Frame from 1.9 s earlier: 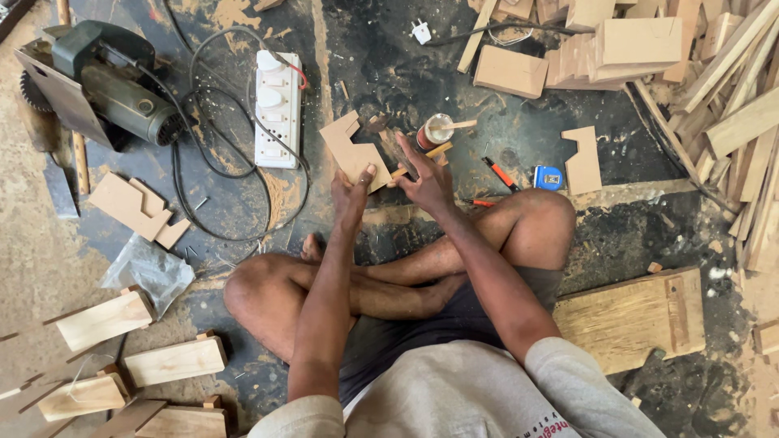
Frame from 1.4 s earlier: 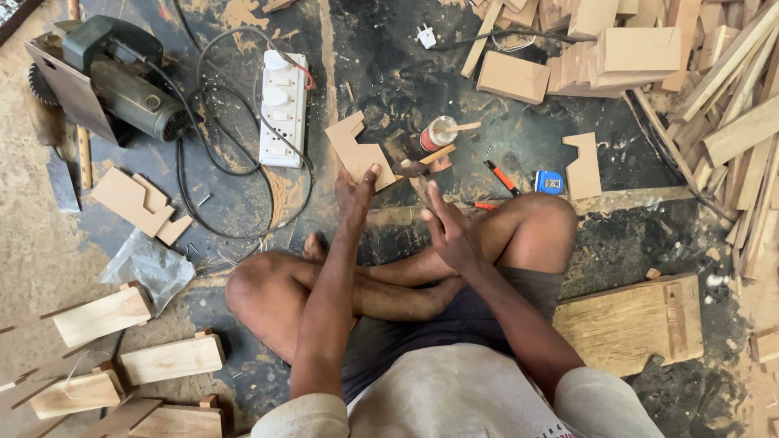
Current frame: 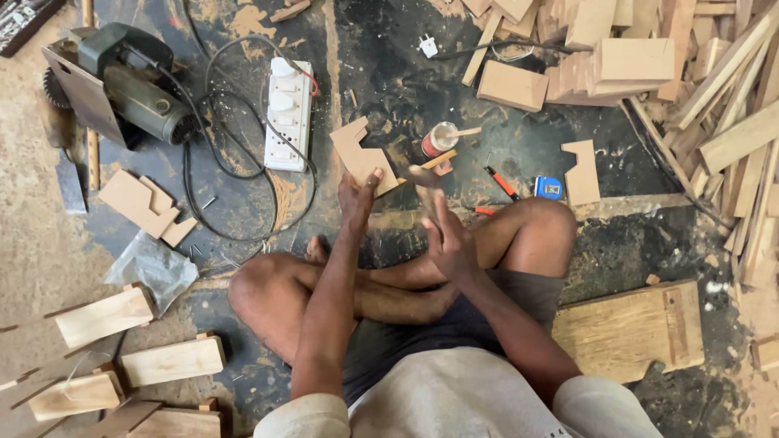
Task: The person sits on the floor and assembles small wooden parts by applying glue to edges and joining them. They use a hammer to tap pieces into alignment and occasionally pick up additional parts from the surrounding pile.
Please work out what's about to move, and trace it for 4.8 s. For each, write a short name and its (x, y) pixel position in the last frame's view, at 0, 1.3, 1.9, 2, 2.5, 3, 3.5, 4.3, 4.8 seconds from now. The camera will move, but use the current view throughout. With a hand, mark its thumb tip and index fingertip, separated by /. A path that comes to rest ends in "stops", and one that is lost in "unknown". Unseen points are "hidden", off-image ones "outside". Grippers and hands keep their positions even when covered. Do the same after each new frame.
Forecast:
wooden stand with two notched side panels: (374, 164) (373, 164) (372, 163) (370, 161) (363, 166) (367, 251) (366, 261) (141, 421) outside
hammer with wooden handle: (426, 196) (427, 201) (422, 197) (405, 197) (445, 215) (431, 224) (416, 237) stops
left hand: (378, 169)/(370, 166) (378, 169)/(370, 166) (379, 165)/(369, 162) (378, 166)/(370, 164) (354, 166)/(357, 161) (299, 198)/(324, 195) (351, 275)/(354, 264) (223, 392)/(190, 369) outside
right hand: (424, 220)/(435, 190) (422, 219)/(428, 193) (420, 219)/(424, 187) (417, 225)/(416, 192) (441, 228)/(464, 202) (426, 256)/(394, 245) (391, 301)/(376, 253) (407, 193)/(405, 157) (429, 160)/(430, 148)

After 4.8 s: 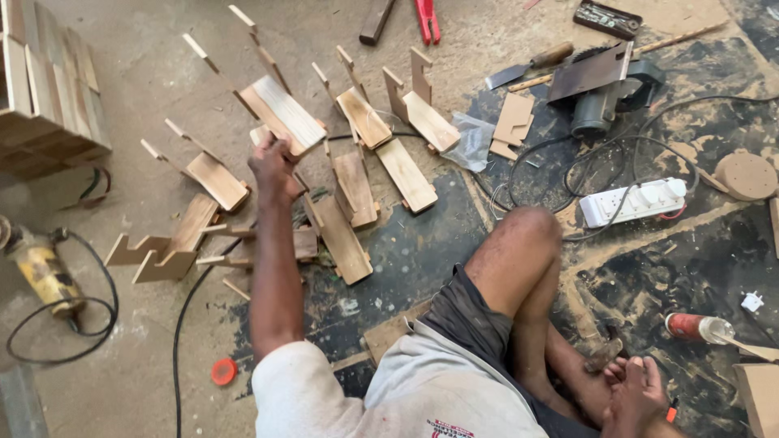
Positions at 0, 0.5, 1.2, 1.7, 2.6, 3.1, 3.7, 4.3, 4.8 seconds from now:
wooden stand with two notched side panels: (275, 107) (296, 100) (303, 125) (297, 108) (306, 129) (306, 129) hidden hidden hidden
pale wooden plank with small block: (405, 174) (405, 174) (405, 174) (405, 174) (440, 195) (566, 297) (580, 340) (588, 298) (589, 300)
thin wooden glue stick: (745, 347) (745, 347) (745, 347) (745, 347) (745, 347) (745, 347) (745, 347) (745, 347) (753, 365)
left hand: (287, 134)/(285, 120) (290, 108)/(286, 107) (295, 141)/(287, 142) (322, 101)/(318, 112) (427, 226)/(426, 193) (502, 305)/(532, 277) (524, 332)/(561, 318) (549, 283)/(572, 274) (546, 283)/(569, 273)
right hand: (641, 350)/(645, 348) (637, 364)/(650, 363) (630, 374)/(643, 373) (618, 377)/(635, 374) (596, 368)/(612, 364) (580, 313)/(656, 299) (632, 371)/(629, 368) (614, 370)/(631, 377) (710, 352)/(733, 356)

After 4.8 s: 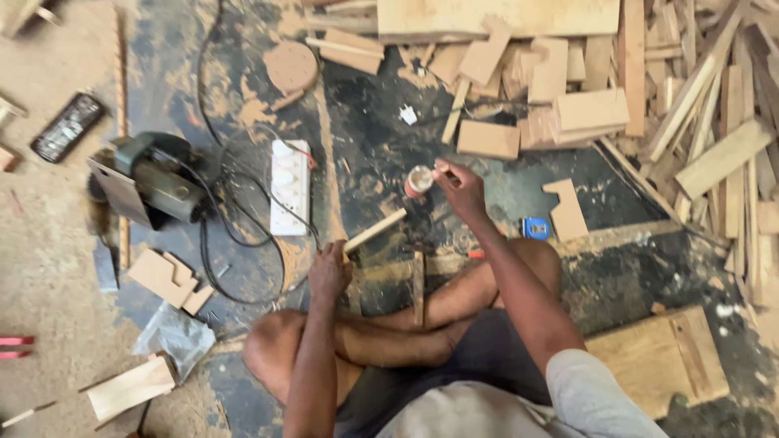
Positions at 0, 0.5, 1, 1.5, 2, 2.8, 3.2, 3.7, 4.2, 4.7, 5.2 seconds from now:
small red glue can: (417, 183) (425, 179) (428, 194) (427, 205) stops
thin wooden glue stick: (438, 173) (437, 177) (435, 185) (443, 190) (451, 195) (481, 210) (477, 216) (429, 231) (433, 227) (444, 226) (430, 231)
right hand: (431, 169)/(438, 150) (434, 180)/(439, 171) (434, 174)/(443, 172) (436, 186)/(445, 186) (469, 183)/(474, 187) (497, 198)/(504, 204) (500, 206)/(503, 210) (448, 229)/(455, 226) (451, 227)/(458, 224) (458, 227)/(466, 223) (446, 234)/(454, 229)

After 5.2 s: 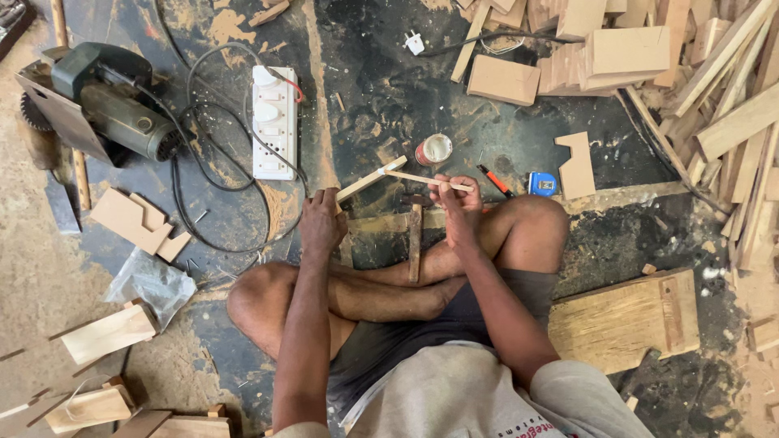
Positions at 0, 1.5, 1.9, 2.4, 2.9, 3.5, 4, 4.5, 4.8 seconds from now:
thin wooden glue stick: (428, 180) (479, 175) (464, 147) stops
right hand: (445, 184)/(454, 179) (488, 188)/(500, 185) (461, 150)/(469, 140) (453, 164)/(498, 125) (395, 204)/(409, 154) (398, 205)/(408, 158) (399, 199)/(415, 148) (380, 220)/(389, 166) (376, 218)/(380, 166)

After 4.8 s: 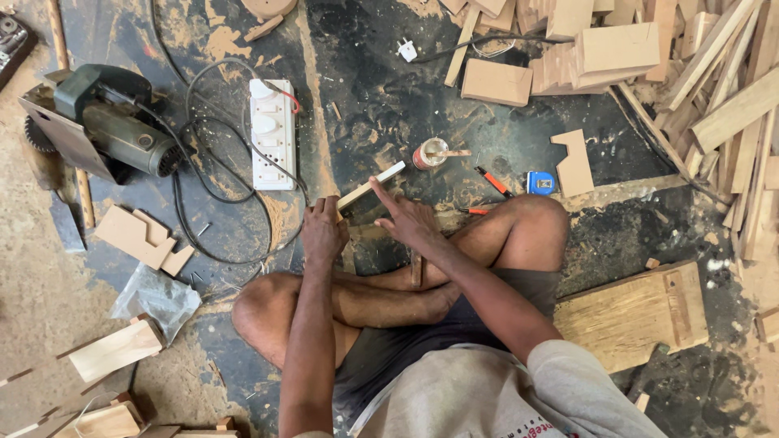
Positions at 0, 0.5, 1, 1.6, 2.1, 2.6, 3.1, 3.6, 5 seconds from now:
notched brown MDF panel: (134, 237) (134, 237) (134, 237) (134, 237) (134, 237) (134, 237) (122, 230) (135, 223) (283, 203)
left hand: (343, 225)/(336, 198) (344, 225)/(335, 199) (342, 224)/(336, 199) (336, 222)/(333, 198) (333, 221)/(325, 202) (331, 211)/(328, 195) (178, 230)/(149, 234) (161, 228)/(132, 240) (278, 218)/(260, 194)
right hand: (376, 224)/(378, 172) (376, 221)/(375, 178) (429, 175)/(435, 156) (428, 174)/(447, 161) (435, 210)/(445, 194) (388, 181)/(404, 134) (397, 170)/(413, 127) (402, 169)/(419, 127) (380, 186)/(396, 142)

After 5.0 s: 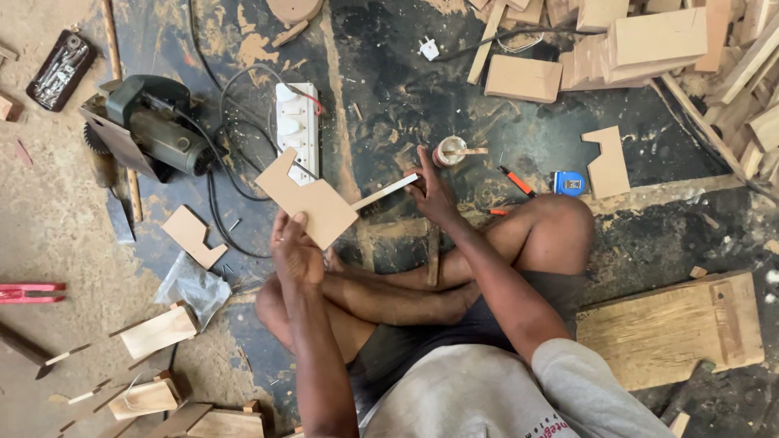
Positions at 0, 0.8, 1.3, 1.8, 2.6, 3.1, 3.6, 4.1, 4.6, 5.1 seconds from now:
pale wooden plank with small block: (382, 192) (386, 192) (400, 189) (373, 204) stops
small red glue can: (449, 151) (449, 151) (449, 151) (449, 151) (449, 151) (449, 151) (449, 151) (449, 151) (485, 135) (486, 133)
thin wooden glue stick: (471, 151) (471, 151) (471, 151) (471, 151) (471, 151) (471, 151) (471, 151) (471, 151) (507, 126) (512, 124)
notched brown MDF panel: (307, 202) (327, 193) (361, 168) (382, 163) stops
left hand: (302, 216)/(287, 192) (309, 212)/(328, 173) (366, 172)/(358, 159) (383, 166)/(374, 158) (387, 170)/(380, 159) (390, 172)/(381, 161) (399, 214)/(393, 180) (391, 207)/(388, 188) stops
right hand: (404, 185)/(420, 141) (403, 187)/(419, 145) (405, 192)/(420, 151) (410, 195)/(423, 158) (427, 197)/(447, 164) (418, 193)/(437, 168) (417, 189)/(431, 183) (429, 197)/(458, 185) (472, 146)/(530, 116) (421, 189)/(453, 161)

